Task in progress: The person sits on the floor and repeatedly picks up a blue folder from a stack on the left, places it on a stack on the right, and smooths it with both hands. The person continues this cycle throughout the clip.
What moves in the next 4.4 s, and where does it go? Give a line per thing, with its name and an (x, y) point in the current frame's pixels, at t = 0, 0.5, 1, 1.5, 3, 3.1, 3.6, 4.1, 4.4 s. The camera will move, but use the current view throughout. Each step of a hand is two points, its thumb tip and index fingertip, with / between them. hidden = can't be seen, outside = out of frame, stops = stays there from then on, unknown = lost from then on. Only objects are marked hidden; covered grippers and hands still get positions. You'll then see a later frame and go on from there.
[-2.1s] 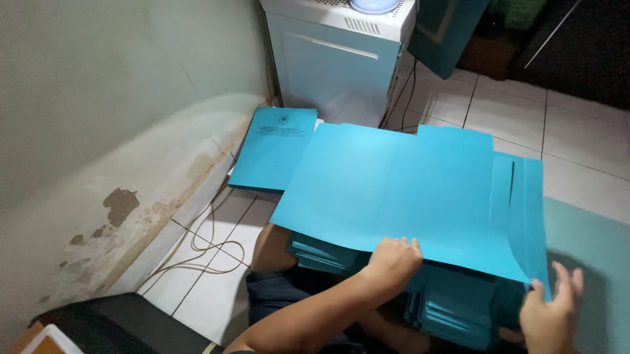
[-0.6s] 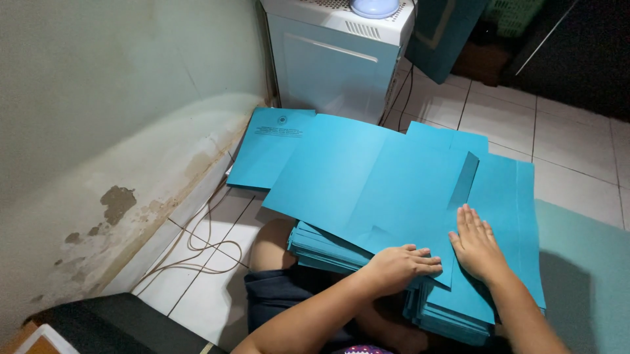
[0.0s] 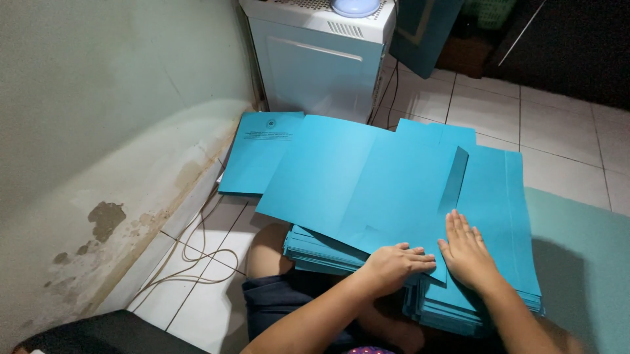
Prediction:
blue paper folder: (356, 189) (353, 189) (353, 185) (353, 188) (396, 200) (397, 198) (403, 196) (402, 201) (406, 202)
left hand: (407, 269)/(435, 265) (400, 269)/(428, 268) (399, 266)/(431, 262) (400, 271)/(430, 267) (333, 179)/(323, 156) (341, 178)/(338, 159) (415, 210)/(397, 178) (372, 179)/(357, 160) (376, 178)/(363, 159)
right hand: (440, 240)/(449, 214) (445, 193)/(456, 173) (444, 194)/(454, 176) (444, 186)/(457, 167) (454, 203)/(472, 186) (453, 202)/(470, 186) (422, 211)/(421, 189) (430, 201)/(441, 181) (377, 182)/(377, 161)

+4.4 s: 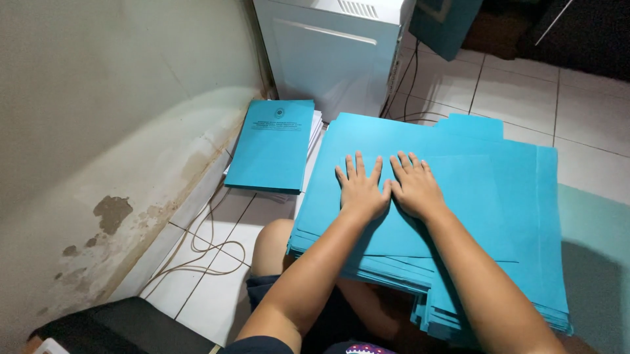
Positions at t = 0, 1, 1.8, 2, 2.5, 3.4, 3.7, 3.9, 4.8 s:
left hand: (392, 182)/(379, 160) (385, 178)/(366, 157) (371, 180)/(360, 161) (373, 181)/(362, 161) (382, 229)/(367, 204) (385, 173)/(365, 152) (381, 174)/(362, 156) stops
right hand: (394, 183)/(394, 160) (475, 217)/(492, 195) (450, 177)/(469, 159) (470, 191)/(488, 174) (480, 201)/(496, 182) (400, 181)/(410, 157) (439, 170)/(452, 151) (460, 180)/(477, 160) (394, 186)/(407, 164)

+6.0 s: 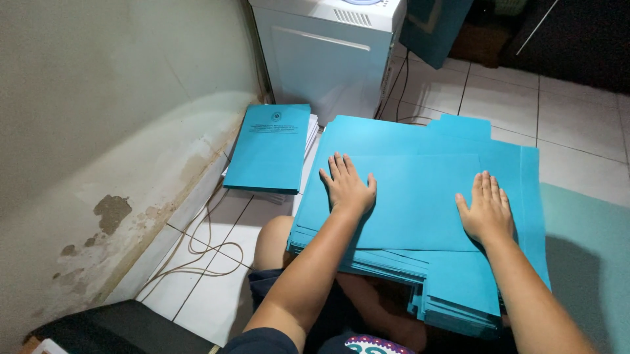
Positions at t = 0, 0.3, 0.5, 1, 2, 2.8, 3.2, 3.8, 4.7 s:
blue paper folder: (413, 202) (413, 201) (412, 201) (411, 199) (417, 207) (428, 115) (307, 103) (282, 155) (277, 152)
left hand: (370, 175)/(346, 158) (420, 203)/(411, 178) (413, 191)/(405, 168) (388, 173)/(378, 155) (343, 248)/(367, 225) (350, 217)/(359, 218) (281, 176)/(288, 177) (274, 192)/(278, 198) (267, 187)/(272, 195)
right hand: (457, 195)/(479, 178) (456, 195)/(478, 178) (457, 196)/(479, 179) (466, 198)/(480, 183) (506, 220)/(507, 215) (437, 177)/(437, 170) (411, 187)/(413, 192) (413, 192)/(416, 197) (414, 193)/(418, 197)

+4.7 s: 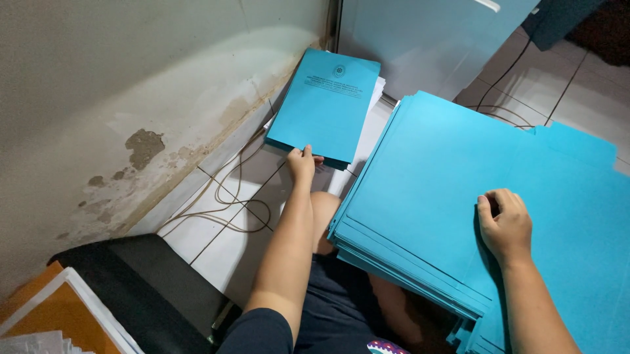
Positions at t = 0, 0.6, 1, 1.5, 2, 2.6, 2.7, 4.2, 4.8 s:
blue paper folder: (326, 106) (325, 107) (324, 106) (337, 77) stops
blue paper folder: (487, 208) (487, 208) (487, 208) (487, 208) (487, 208) (483, 162) (479, 161) (471, 173) (466, 165)
left hand: (308, 146)/(312, 156) (304, 145)/(314, 157) (302, 145)/(312, 160) (340, 135)/(345, 149) (498, 244)/(508, 220) (482, 269)/(509, 214) (496, 259)/(506, 210) (488, 268)/(493, 229) (465, 236)/(475, 232)
right hand: (483, 199)/(485, 205) (483, 198)/(484, 204) (482, 197)/(485, 204) (473, 183)/(480, 185) (506, 262)/(510, 245) (542, 251)/(538, 263) (538, 239)/(545, 243) (580, 281)/(592, 264) (600, 278)/outside

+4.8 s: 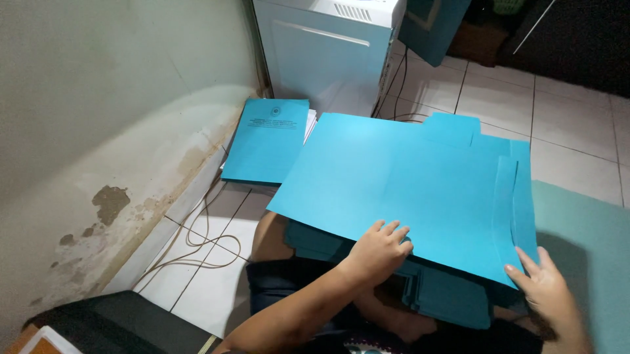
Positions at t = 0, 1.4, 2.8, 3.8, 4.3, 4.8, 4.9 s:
blue paper folder: (392, 189) (356, 179) (357, 174) (438, 179) (410, 193) (404, 186) (405, 189)
left hand: (398, 254)/(405, 248) (411, 264)/(438, 253) (414, 255)/(439, 245) (359, 150)/(358, 137) (362, 172)/(352, 148) (387, 171)/(365, 152) (388, 172)/(365, 152)
right hand: (510, 262)/(542, 251) (439, 250)/(446, 221) (446, 178)/(457, 158) (522, 192)/(519, 189) (460, 202)/(480, 187) (442, 189)/(465, 176) (440, 187)/(464, 174)

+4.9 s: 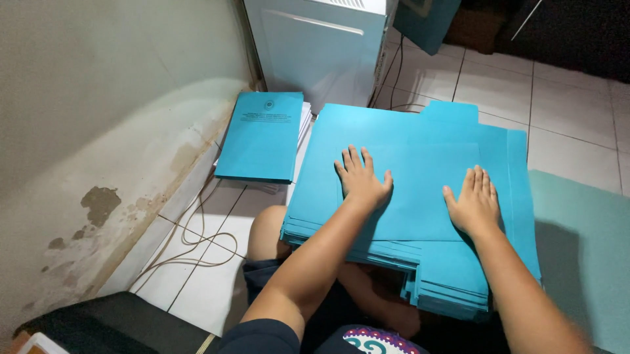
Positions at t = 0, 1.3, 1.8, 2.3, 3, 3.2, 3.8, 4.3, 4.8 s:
blue paper folder: (408, 190) (421, 210) (423, 207) (424, 203) (427, 222) (430, 218) (427, 212) (434, 227) (468, 166)
left hand: (390, 173)/(365, 152) (396, 188)/(387, 167) (367, 184)/(353, 163) (425, 222)/(415, 194) (386, 189)/(379, 168) (374, 194)/(362, 169) (387, 237)/(382, 207) (359, 286)/(374, 249) (343, 238)/(352, 229)
right hand: (444, 186)/(469, 172) (399, 192)/(396, 167) (475, 194)/(495, 171) (446, 228)/(461, 200) (442, 192)/(454, 169) (478, 207)/(499, 183) (489, 225)/(518, 211) (530, 210)/(524, 211) (468, 222)/(467, 209)

